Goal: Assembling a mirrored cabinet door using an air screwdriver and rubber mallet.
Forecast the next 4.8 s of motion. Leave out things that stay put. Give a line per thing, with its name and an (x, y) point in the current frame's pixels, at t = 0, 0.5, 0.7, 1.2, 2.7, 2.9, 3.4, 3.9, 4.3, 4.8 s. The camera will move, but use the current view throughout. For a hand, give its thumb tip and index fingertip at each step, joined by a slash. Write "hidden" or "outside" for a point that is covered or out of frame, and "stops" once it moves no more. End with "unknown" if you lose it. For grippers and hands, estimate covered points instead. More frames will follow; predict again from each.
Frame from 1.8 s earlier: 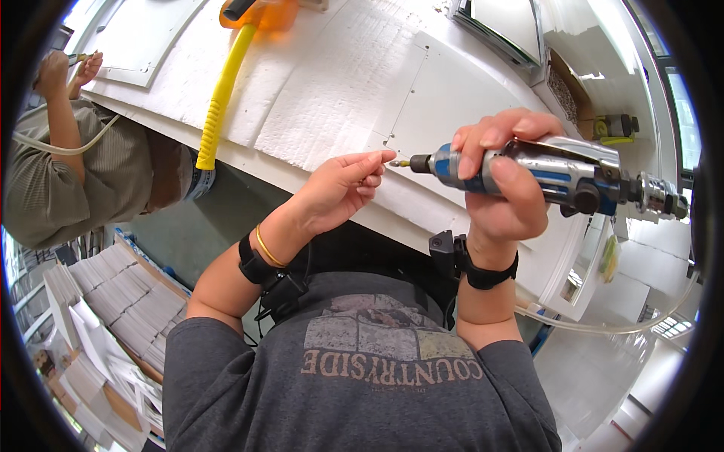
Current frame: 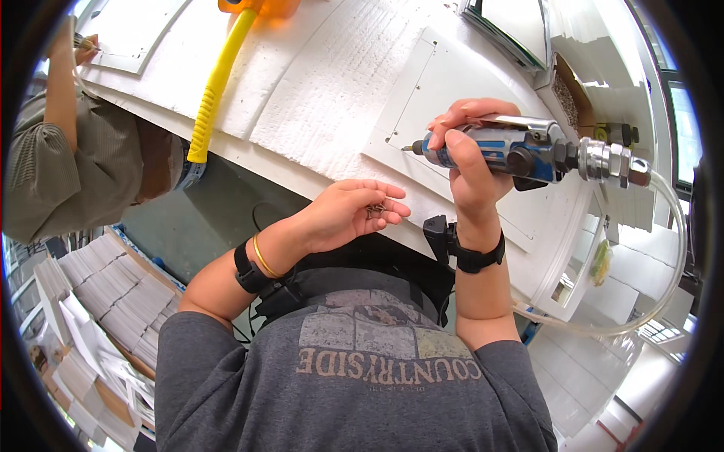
blue and silver air screwdriver: (509, 150) (503, 130) (503, 129) (569, 255) (568, 236) (563, 222) (561, 211) (582, 256) (583, 286) (579, 285)
handful of small screws: (376, 210) (390, 209) (395, 209) (409, 208) hidden hidden hidden hidden (471, 232) (481, 230)
left hand: (381, 191)/(400, 196) (386, 186)/(394, 196) (391, 181)/(401, 188) (421, 173)/(429, 195) (454, 229)/(463, 233) (454, 227)/(463, 233) (463, 221)/(459, 229) (472, 203)/(472, 211) (487, 210)/(486, 227) (499, 211)/(498, 230)
right hand: (456, 130)/(472, 106) (451, 118)/(460, 102) (463, 112)/(474, 96) (544, 245)/(572, 218) (547, 215)/(559, 204) (535, 203)/(548, 192) (537, 195)/(545, 185) (568, 239)/(581, 222) (576, 278)/(593, 260) (577, 278)/(592, 264)

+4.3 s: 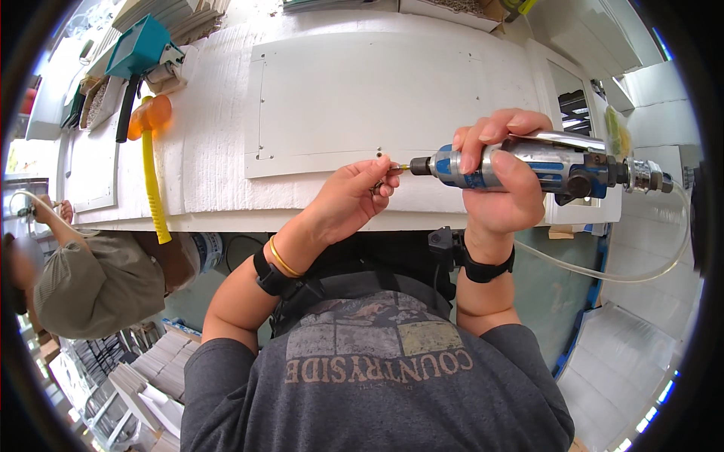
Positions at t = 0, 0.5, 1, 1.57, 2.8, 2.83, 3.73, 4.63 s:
blue and silver air screwdriver: (527, 167) (544, 170) (565, 155) (556, 137) (566, 143) (575, 150) (578, 181) (568, 134)
handful of small screws: (378, 186) (397, 178) hidden hidden hidden hidden (440, 174) (441, 192)
left hand: (381, 156)/(395, 172) (403, 147)/(422, 166) (427, 193)/(440, 198) (424, 185)/(431, 200) (442, 152)/(447, 162) (443, 150)/(448, 161) (450, 143)/(453, 165) (448, 174)/(461, 181)
right hand: (505, 164)/(516, 122) (533, 162)/(545, 130) (540, 139)/(545, 122) (518, 124)/(524, 114) (530, 133)/(535, 115) (539, 138)/(545, 118) (562, 175)/(573, 150) (539, 114)/(543, 109)

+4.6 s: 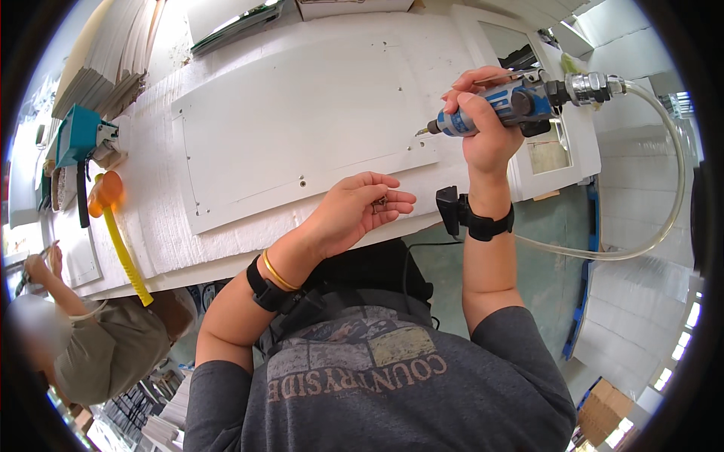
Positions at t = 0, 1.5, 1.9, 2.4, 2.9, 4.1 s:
blue and silver air screwdriver: (507, 106) (497, 137) (460, 152) (313, 80) (173, 40) (151, 64)
handful of small screws: (379, 203) (335, 181) (323, 182) (254, 178) (209, 173) hidden
left hand: (382, 183)/(399, 186) (337, 146)/(357, 156) (317, 145)/(341, 161) (248, 143)/(267, 152) (201, 165)/(221, 150) (177, 154)/(193, 148)
right hand: (464, 92)/(470, 85) (463, 132)/(473, 85) (428, 151)/(440, 92) (288, 85)/(278, 40) (153, 65)/(150, 53) (141, 93)/(139, 85)

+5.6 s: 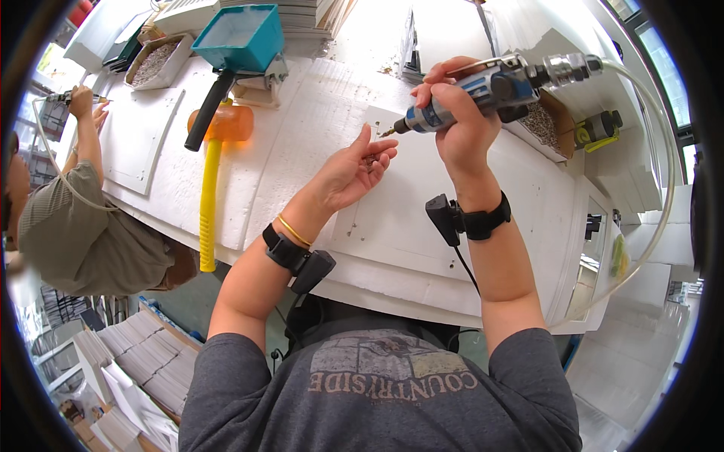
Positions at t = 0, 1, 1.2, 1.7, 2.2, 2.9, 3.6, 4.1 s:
blue and silver air screwdriver: (477, 93) (431, 65) (429, 66) (490, 91) (559, 170) (555, 146) (537, 121) (538, 128)
handful of small screws: (369, 163) (374, 179) (375, 177) (377, 171) (422, 180) hidden hidden hidden
left hand: (368, 129)/(390, 144) (378, 153)/(389, 163) (380, 153)/(389, 164) (381, 137)/(392, 150) (426, 144)/(434, 163) (452, 187)/(458, 184) (451, 184)/(462, 190) (454, 183)/(457, 191)
right hand: (442, 87)/(443, 69) (395, 76)/(396, 72) (393, 77)/(395, 70) (438, 91)/(438, 82) (529, 159)/(538, 130) (529, 133)/(532, 124) (508, 119)/(511, 110) (509, 119)/(512, 114)

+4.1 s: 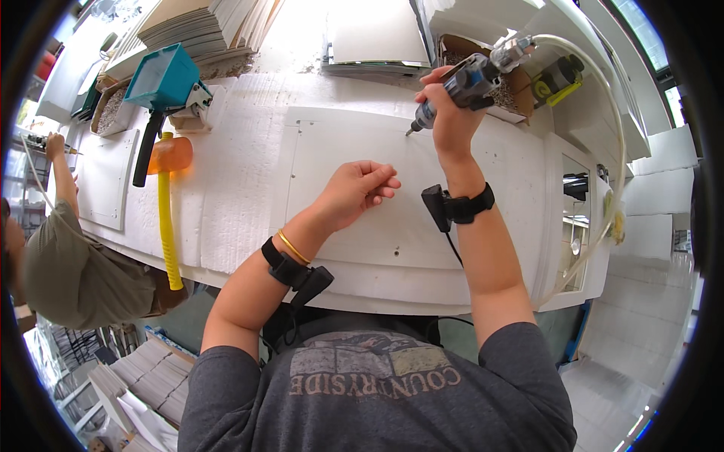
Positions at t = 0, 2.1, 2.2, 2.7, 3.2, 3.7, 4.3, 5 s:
blue and silver air screwdriver: (464, 86) (540, 119) (539, 117) (539, 117) (575, 167) (581, 187) (576, 186) (555, 144)
left hand: (387, 166)/(394, 174) (449, 191)/(457, 193) (450, 190)/(457, 194) (452, 178)/(456, 185) (463, 158)/(469, 172) (469, 158)/(474, 179) (469, 160)/(474, 178) (458, 190)/(456, 208)
right hand: (426, 84)/(429, 78) (518, 116)/(522, 108) (516, 115)/(520, 108) (516, 114)/(519, 109) (555, 159)/(558, 141) (559, 177)/(565, 158) (558, 175)/(561, 159) (536, 134)/(540, 128)

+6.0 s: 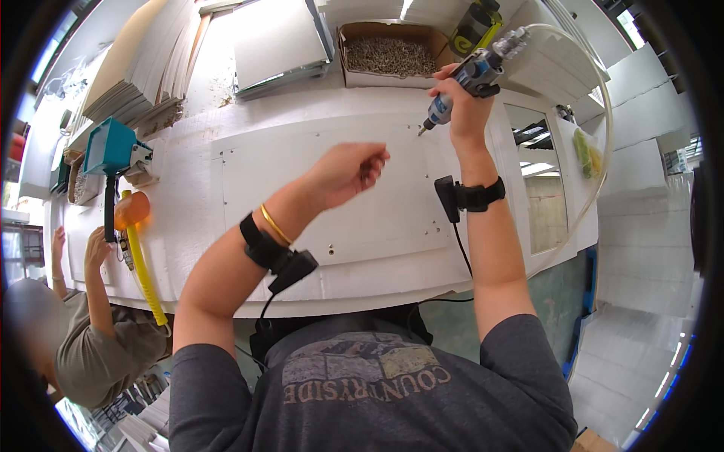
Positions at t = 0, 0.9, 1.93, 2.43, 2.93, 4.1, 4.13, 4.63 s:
blue and silver air screwdriver: (468, 81) (457, 261) (331, 323) (333, 340) (327, 339) hidden hidden hidden
left hand: (382, 146)/(383, 160) (368, 196)/(377, 170) (313, 339)/(311, 318) (309, 349)/(310, 325) (312, 341)/(316, 317) outside outside outside
right hand: (443, 83)/(445, 79) (418, 273)/(424, 235) outside outside outside outside outside outside

